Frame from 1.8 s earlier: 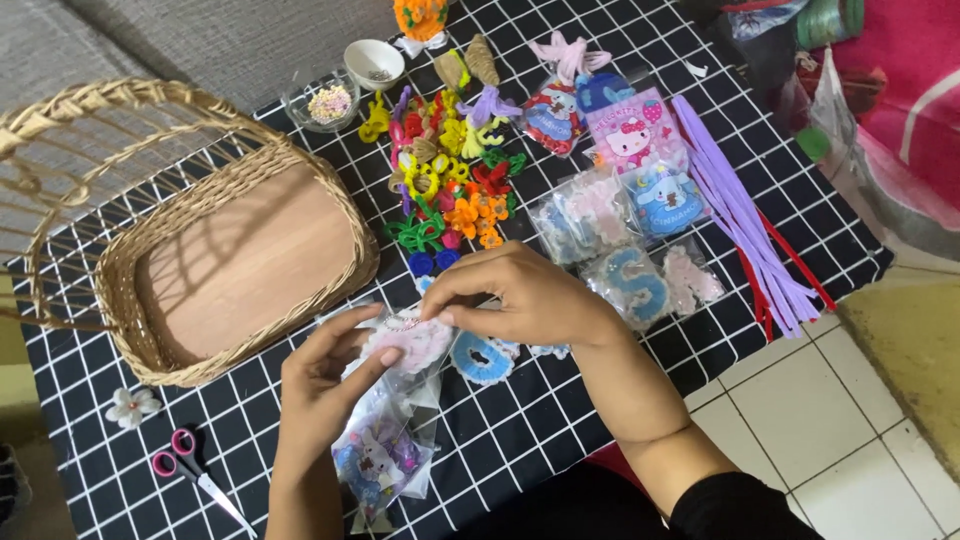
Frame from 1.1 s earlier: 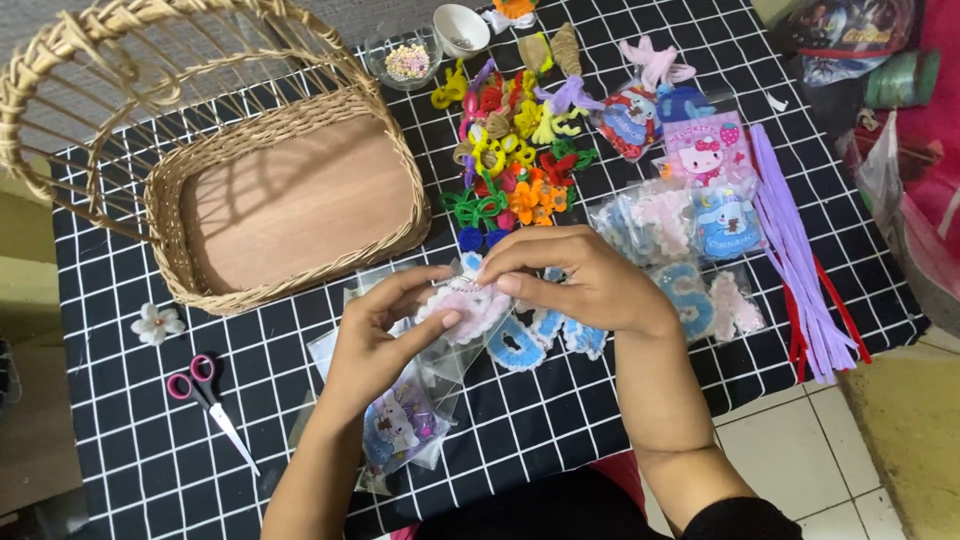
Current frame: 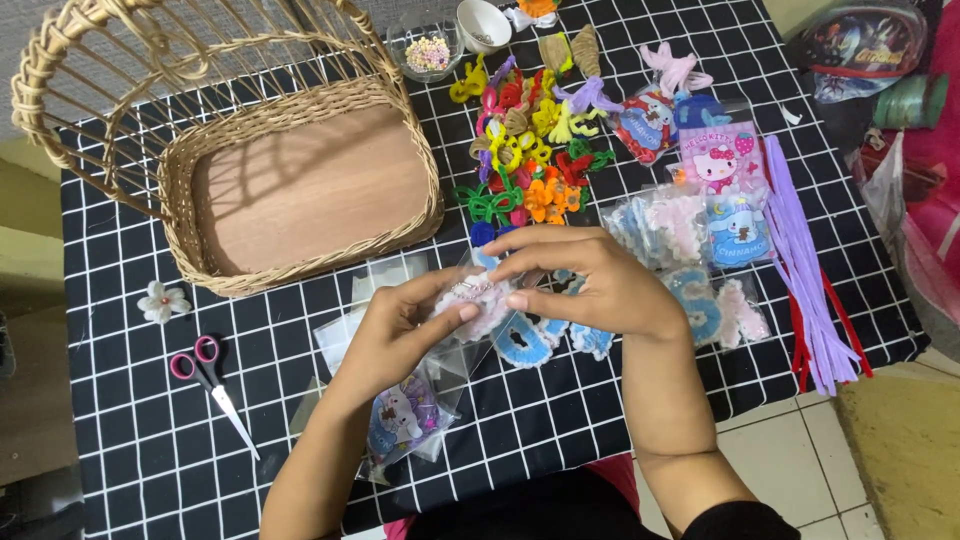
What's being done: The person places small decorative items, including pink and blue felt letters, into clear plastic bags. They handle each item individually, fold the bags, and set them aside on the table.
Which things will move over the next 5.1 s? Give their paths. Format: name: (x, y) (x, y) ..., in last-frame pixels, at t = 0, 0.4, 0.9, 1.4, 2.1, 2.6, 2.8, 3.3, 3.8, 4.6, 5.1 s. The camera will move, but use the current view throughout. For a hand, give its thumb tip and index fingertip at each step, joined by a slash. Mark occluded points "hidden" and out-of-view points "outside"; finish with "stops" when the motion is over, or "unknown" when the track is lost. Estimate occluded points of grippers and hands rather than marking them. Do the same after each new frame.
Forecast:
pink fuzzy letter: (477, 301) (471, 322) (474, 259) (431, 276) (417, 275) (485, 293) (481, 298) (480, 302) (475, 286) (473, 292) (480, 281)
clear plastic bag: (471, 321) (470, 327) (477, 261) (455, 271) (444, 250) (479, 268) (473, 272) (471, 275) (463, 251) (473, 289) (477, 279)
left hand: (474, 314)/(478, 274) (485, 319)/(492, 274) (419, 297)/(408, 243) (433, 284)/(420, 241) (405, 270)/(421, 238) (435, 293)/(418, 228) (442, 283)/(381, 219) (423, 272)/(402, 252) (446, 286)/(439, 257) (438, 274)/(448, 265) (459, 297)/(447, 261)
right hand: (507, 295)/(487, 278) (501, 316)/(481, 308) (551, 237)/(526, 231) (524, 294)/(490, 264) (515, 299)/(550, 188) (512, 258)/(528, 159) (499, 269)/(506, 177) (503, 252)/(479, 251) (497, 260)/(474, 246) (490, 264)/(476, 250) (486, 294)/(484, 230)

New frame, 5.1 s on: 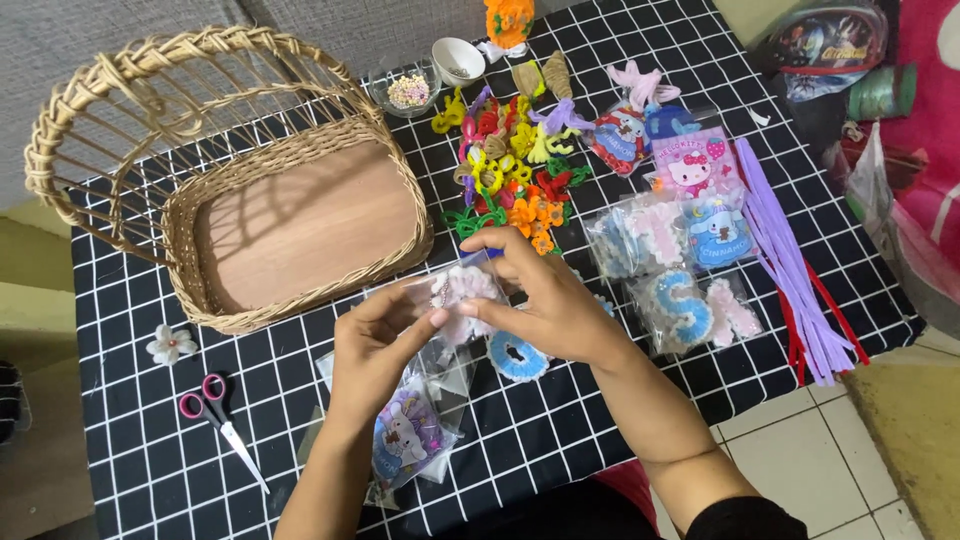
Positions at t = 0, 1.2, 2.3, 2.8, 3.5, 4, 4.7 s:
pink fuzzy letter: (466, 299) (798, 288) (726, 310) stops
clear plastic bag: (463, 297) (798, 288) (726, 310) stops
clear plastic bag: hidden hidden hidden hidden (401, 338) (420, 314) (415, 312)
left hand: (448, 316)/(435, 283) (363, 296)/(355, 253) (307, 297)/(302, 260) (249, 298)/(247, 261) (257, 294)/(261, 255) (400, 334)/(393, 251) (353, 322)/(366, 295)
right hand: (472, 310)/(464, 250) (807, 298)/(833, 260) (787, 287)/(804, 270) (426, 357)/(416, 309) (405, 331)/(385, 300) (439, 294)/(468, 218) (465, 286)/(469, 238)

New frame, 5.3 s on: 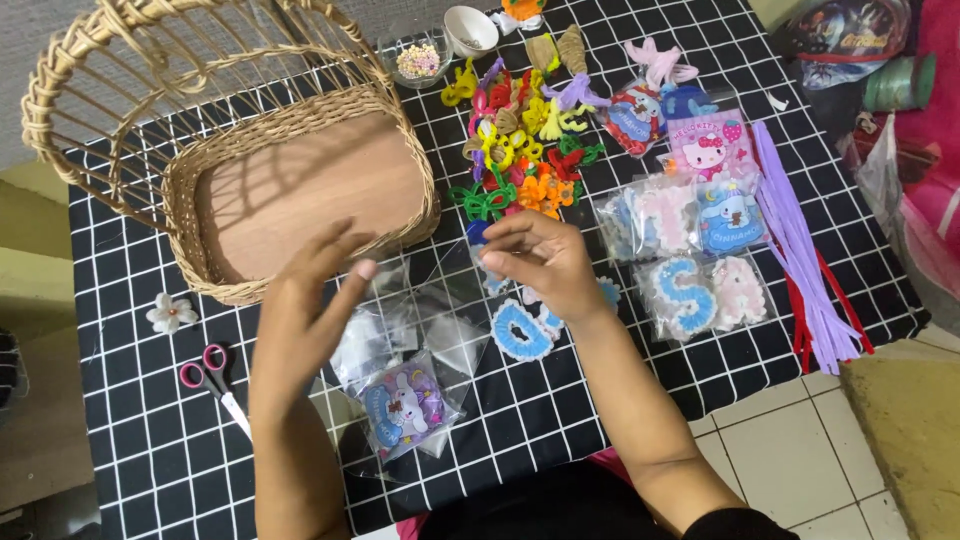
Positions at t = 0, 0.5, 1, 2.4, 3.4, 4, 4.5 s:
clear plastic bag: (432, 280) (440, 306) (438, 308) (435, 299) (432, 308) (432, 321) (434, 324)
blue fuzzy letter V: (569, 300) (569, 300) (569, 300) (544, 260) (530, 227) (519, 215) (487, 245)
left hand: (376, 270)/(377, 234) (433, 279)/(421, 243) (415, 270)/(408, 235) (410, 286)/(408, 245) (400, 310)/(401, 269) (400, 318)/(403, 275) (402, 323)/(406, 279)
right hand: (483, 261)/(486, 232) (549, 218)/(538, 204) (599, 283)/(582, 245) (587, 261)/(570, 264) (564, 221)/(587, 224) (572, 227)/(575, 218) (522, 262)/(553, 252)

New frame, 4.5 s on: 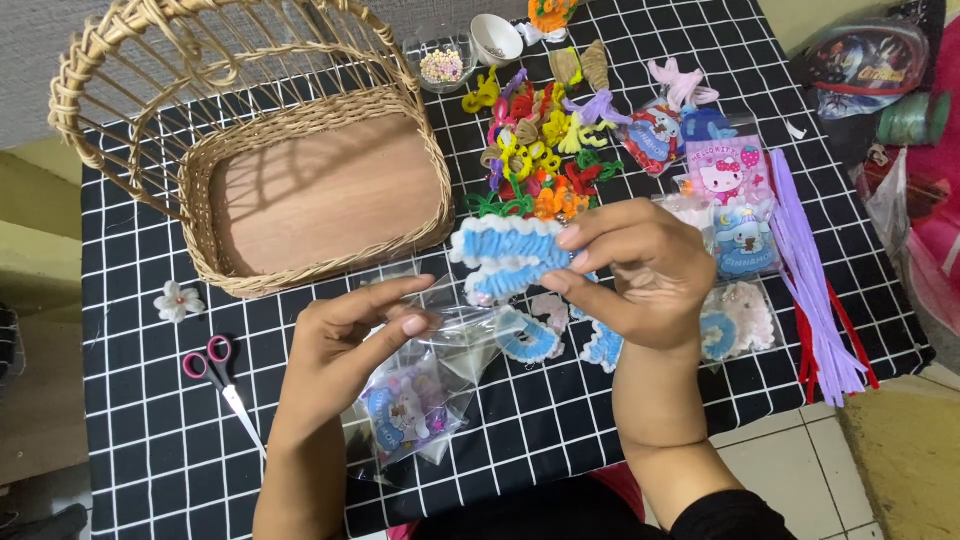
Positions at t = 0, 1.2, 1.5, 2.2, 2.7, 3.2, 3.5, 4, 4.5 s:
clear plastic bag: (453, 330) (452, 331) (452, 338) (459, 333) (464, 335) (460, 337) (461, 337) (468, 335) (472, 337)
blue fuzzy letter V: (513, 255) (499, 291) (487, 309) (489, 290) (486, 301) (475, 308) (475, 311) (473, 321) (476, 326)
left hand: (421, 326)/(428, 282) (426, 316)/(431, 275) (432, 319)/(439, 277) (460, 317)/(464, 279) (462, 310)/(466, 277) (460, 306)/(460, 276) (460, 308)/(460, 278) (465, 305)/(464, 278) (468, 313)/(471, 290)
right hand: (548, 274)/(580, 267) (536, 303)/(544, 313) (528, 307)/(525, 318) (512, 274)/(521, 264) (500, 278)/(500, 279) (522, 295)/(502, 271) (515, 315)/(496, 280) (511, 312)/(493, 295) (512, 311)/(488, 300)

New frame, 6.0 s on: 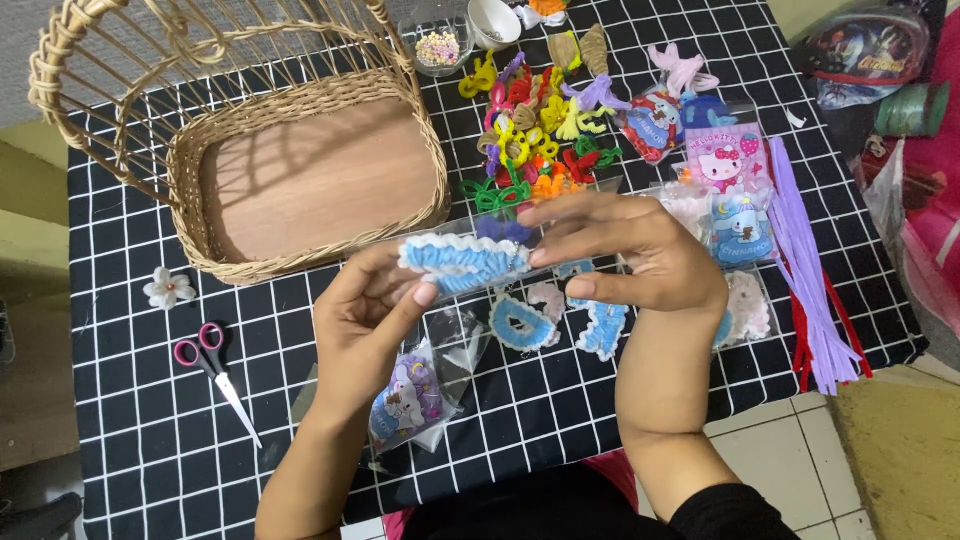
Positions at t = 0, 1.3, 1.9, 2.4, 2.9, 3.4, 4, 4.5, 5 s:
clear plastic bag: (487, 252) (483, 253) (487, 256) (471, 266) (466, 270) (465, 251) (457, 259) stops
blue fuzzy letter V: (463, 261) (461, 265) (481, 280) (471, 285) (474, 293) (476, 278) (463, 262) (456, 270) (465, 262)
left hand: (434, 289)/(414, 245) (449, 287)/(434, 242) (473, 306)/(464, 259) (421, 266)/(425, 258) (415, 263)/(399, 238) (432, 273)/(431, 244) (420, 264)/(428, 255) (413, 267)/(409, 258) (457, 292)/(424, 220)
right hand: (562, 281)/(533, 257) (557, 246)/(546, 235) (518, 235)/(528, 156) (497, 248)/(503, 197) (498, 234)/(479, 240) (493, 254)/(481, 227) (492, 251)/(480, 242) (479, 274)/(467, 241) (485, 266)/(472, 212)

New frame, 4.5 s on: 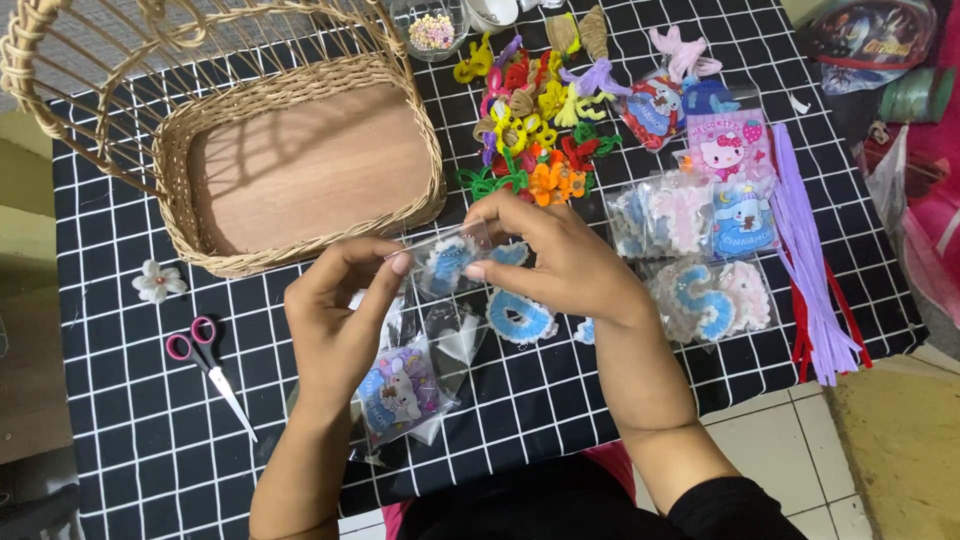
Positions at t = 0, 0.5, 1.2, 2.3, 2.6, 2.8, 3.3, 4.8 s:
clear plastic bag: (447, 260) (445, 254) (443, 243) (882, 227) (761, 288) (751, 285) (742, 277) (757, 289)
blue fuzzy letter V: (449, 261) (457, 253) (452, 243) (877, 234) (762, 286) (752, 284) (743, 273) (759, 285)
left hand: (405, 258)/(400, 249) (449, 283)/(415, 210) (434, 267)/(390, 192) (310, 241)/(264, 198) (277, 238)/(228, 195) (270, 237)/(224, 198) (271, 238)/(224, 198) (359, 230)/(339, 183)
right hand: (472, 265)/(459, 231) (477, 257)/(464, 201) (470, 245)/(468, 184) (909, 250)/(932, 217) (791, 293)/(793, 268) (784, 287)/(785, 266) (775, 272)/(772, 252) (454, 264)/(452, 212)

